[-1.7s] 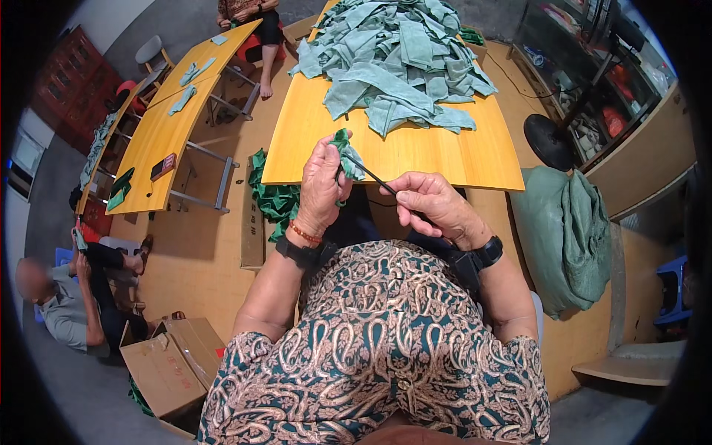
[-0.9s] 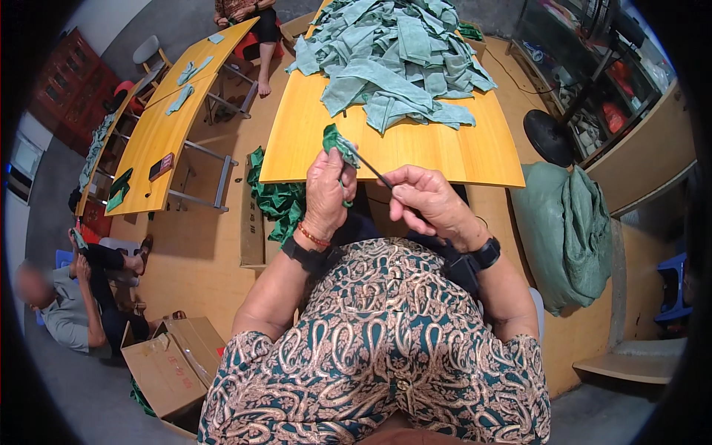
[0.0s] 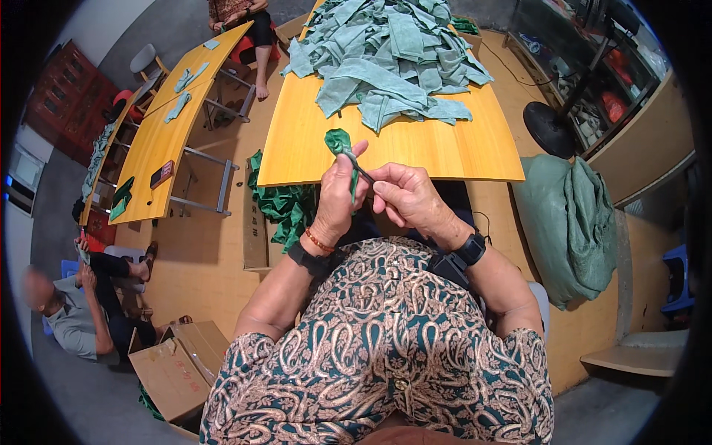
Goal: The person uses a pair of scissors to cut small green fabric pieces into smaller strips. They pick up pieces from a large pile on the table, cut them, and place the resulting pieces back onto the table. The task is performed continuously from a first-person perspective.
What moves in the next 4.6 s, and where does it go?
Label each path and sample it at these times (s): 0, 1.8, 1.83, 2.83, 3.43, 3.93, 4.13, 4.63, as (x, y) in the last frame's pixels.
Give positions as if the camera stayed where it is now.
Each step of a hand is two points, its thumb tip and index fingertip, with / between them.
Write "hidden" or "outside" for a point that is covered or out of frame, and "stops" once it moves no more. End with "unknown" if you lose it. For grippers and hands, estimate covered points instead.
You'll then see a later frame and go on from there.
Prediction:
thin black rod: (368, 178) (379, 174) (377, 174) (374, 174) (381, 173) stops
green fabric piece: (343, 150) (357, 158) (354, 160) (345, 170) (356, 168) (351, 168) (358, 161) (354, 169)
left hand: (342, 153)/(366, 150) (345, 159)/(355, 160) (342, 158)/(351, 157) (338, 154)/(348, 156) (348, 159)/(361, 160) (342, 155)/(357, 160) (367, 169)/(373, 173) (341, 155)/(353, 158)
right hand: (378, 186)/(366, 184) (391, 182)/(378, 184) stops

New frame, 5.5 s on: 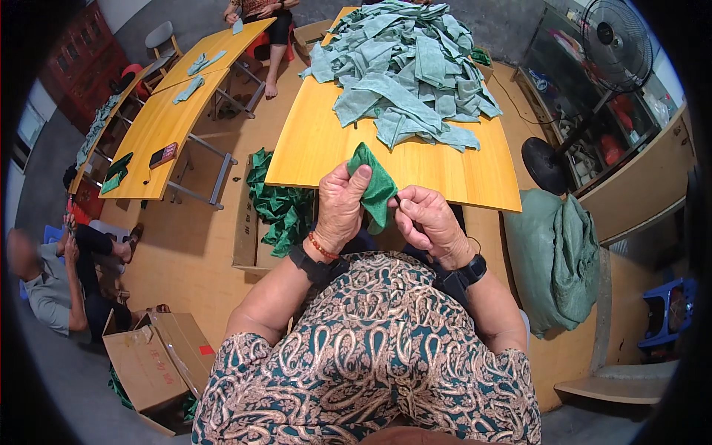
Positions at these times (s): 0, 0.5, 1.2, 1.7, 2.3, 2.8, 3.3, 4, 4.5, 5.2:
thin black rod: (397, 199) (396, 206) (401, 207) (405, 205) (402, 207) (385, 203) (415, 143) (449, 72) (387, 138) (377, 168)
green fabric piece: (375, 184) (370, 189) (377, 192) (376, 189) (375, 191) (312, 158) (236, 187) hidden hidden hidden
green fabric piece: (400, 96) (400, 96) (400, 96) (400, 96) (400, 96) (400, 96) (400, 96) (437, 114) (378, 162) (367, 186)
left hand: (365, 165)/(371, 169) (369, 171)/(371, 166) (381, 185)/(382, 181) (369, 172)/(373, 171) (366, 170)/(362, 168) (293, 140)/(300, 137) (214, 166)/(217, 165) (254, 183)/(260, 175) (367, 173)/(371, 165) (357, 185)/(360, 187)
right hand: (406, 203)/(393, 205) (407, 210)/(396, 212) (410, 208)/(397, 213) (416, 206)/(402, 212) (411, 206)/(399, 214) (394, 215)/(389, 216) (426, 116)/(435, 107) (444, 88)/(445, 92) (385, 156)/(387, 169) (372, 186)/(372, 191)

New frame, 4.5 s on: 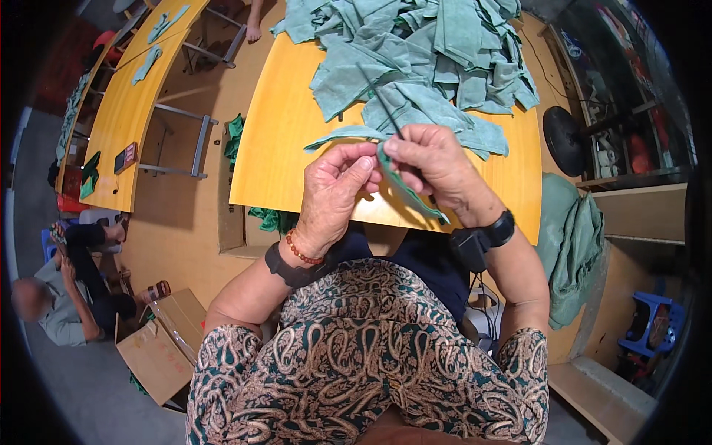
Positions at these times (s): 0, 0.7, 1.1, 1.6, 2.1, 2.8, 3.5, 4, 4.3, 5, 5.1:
thin black rod: (393, 122) (381, 152) (384, 149) (362, 168) (384, 143) (383, 143) (378, 151) (378, 141) (388, 135) (396, 198) (398, 199)
green fabric piece: (382, 154) (368, 176) (368, 173) (360, 182) (368, 178) (369, 176) (365, 183) (365, 178) (367, 169) (349, 172) (354, 173)
left hand: (369, 160)/(374, 148) (358, 171)/(361, 171) (360, 171)/(359, 169) (361, 174)/(367, 148) (361, 179)/(375, 171) (361, 176)/(371, 157) (355, 185)/(371, 167) (354, 175)/(373, 156) (356, 176)/(365, 161) (327, 149)/(333, 133) (333, 148)/(338, 133)
right hand: (391, 143)/(391, 157) (374, 173)/(374, 177) (377, 171)/(375, 176) (369, 187)/(375, 181) (381, 169)/(384, 173) (381, 175)/(385, 174) (380, 176)/(382, 179) (379, 167)/(383, 171) (384, 160)/(387, 166) (415, 215)/(400, 202) (414, 213)/(399, 199)

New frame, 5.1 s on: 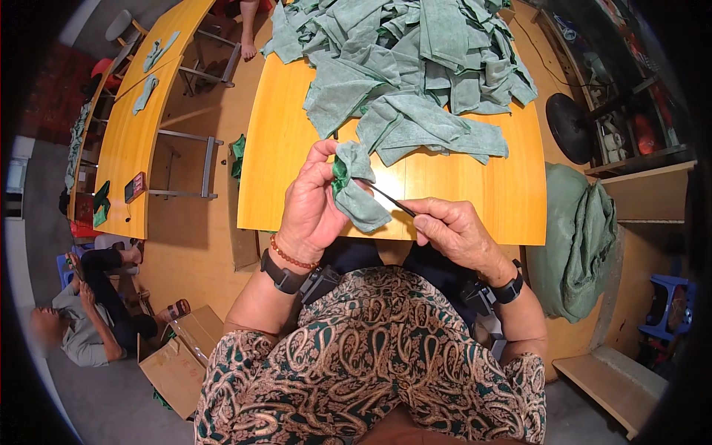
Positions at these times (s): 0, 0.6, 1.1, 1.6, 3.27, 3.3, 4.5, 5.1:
thin black rod: (400, 206) (388, 210) (390, 213) (404, 203) (391, 210) (390, 209) (385, 205) (374, 196)
green fabric piece: (355, 185) (363, 185) (348, 172) (351, 181) (342, 168) (342, 168) (341, 161) (332, 156)
left hand: (332, 162)/(337, 147) (345, 159)/(366, 167) (337, 155)/(345, 155) (342, 155)/(350, 151) (329, 157)/(327, 147) (329, 157)/(327, 148) (329, 161)/(337, 171) (337, 169)/(337, 174)
right hand: (417, 219)/(403, 206) (399, 216)/(382, 216) (408, 227)/(391, 213) (427, 219)/(406, 204) (409, 223)/(390, 209) (408, 222)/(389, 209) (406, 230)/(387, 211) (391, 213)/(376, 200)

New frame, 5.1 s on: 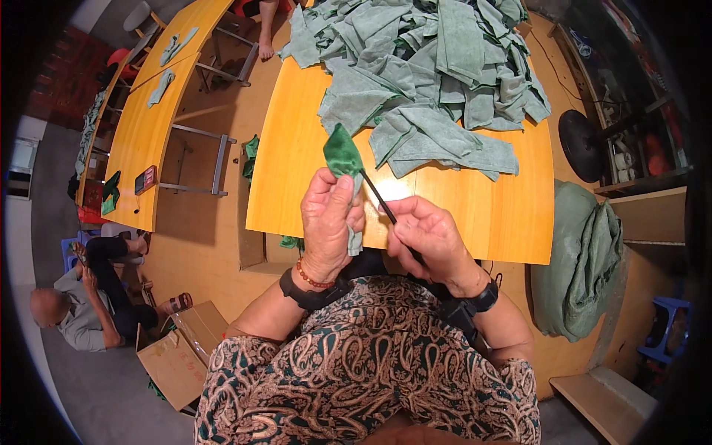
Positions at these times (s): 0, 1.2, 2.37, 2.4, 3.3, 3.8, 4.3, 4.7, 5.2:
thin black rod: (385, 206) (399, 218) (408, 231) (410, 229) (411, 227) (413, 232) (419, 233) (423, 234) (417, 227)
green fabric piece: (346, 165) (375, 189) (381, 200) (382, 199) (386, 199) (390, 200) (391, 199) (395, 207) (390, 214)
left hand: (350, 178)/(350, 182) (371, 197)/(381, 190) (360, 185)/(356, 183) (360, 185)/(355, 184) (377, 189)/(377, 186) (385, 187)/(398, 190) (377, 186)/(404, 191) (392, 200)/(399, 214) (401, 216)/(404, 227)
right hand: (401, 224)/(387, 210) (408, 230)/(398, 226) (421, 246)/(413, 240) (422, 244)/(414, 239) (421, 239)/(413, 234) (422, 241)/(413, 235) (431, 243)/(420, 242) (434, 240)/(423, 240) (423, 242)/(416, 245)

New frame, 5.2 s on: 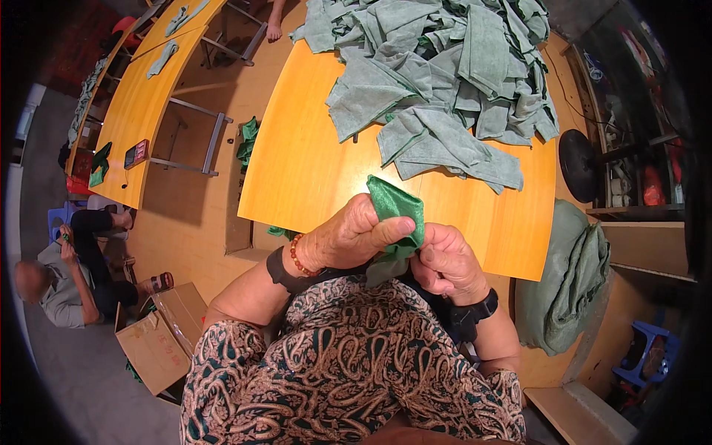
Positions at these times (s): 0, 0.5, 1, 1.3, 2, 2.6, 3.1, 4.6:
thin black rod: (421, 232) (416, 224) (470, 185) (444, 171) (443, 183) (441, 193) (421, 170) (415, 174)
green fabric piece: (398, 217) (397, 193) (368, 167) (374, 190) (402, 200) (394, 224) (411, 243) (383, 233)
left hand: (411, 221)/(410, 232) (399, 187)/(412, 202) (341, 144)/(360, 142) (360, 188)/(367, 174) (394, 198)/(394, 188) (386, 193)/(385, 185) (389, 213)/(390, 200) (390, 200)/(390, 193)
right hand: (426, 248)/(419, 251) (427, 226)/(416, 228) (437, 217)/(436, 193) (417, 210)/(417, 185) (429, 216)/(430, 202) (405, 243)/(411, 197) (406, 208)/(410, 205) (395, 219)/(409, 209)

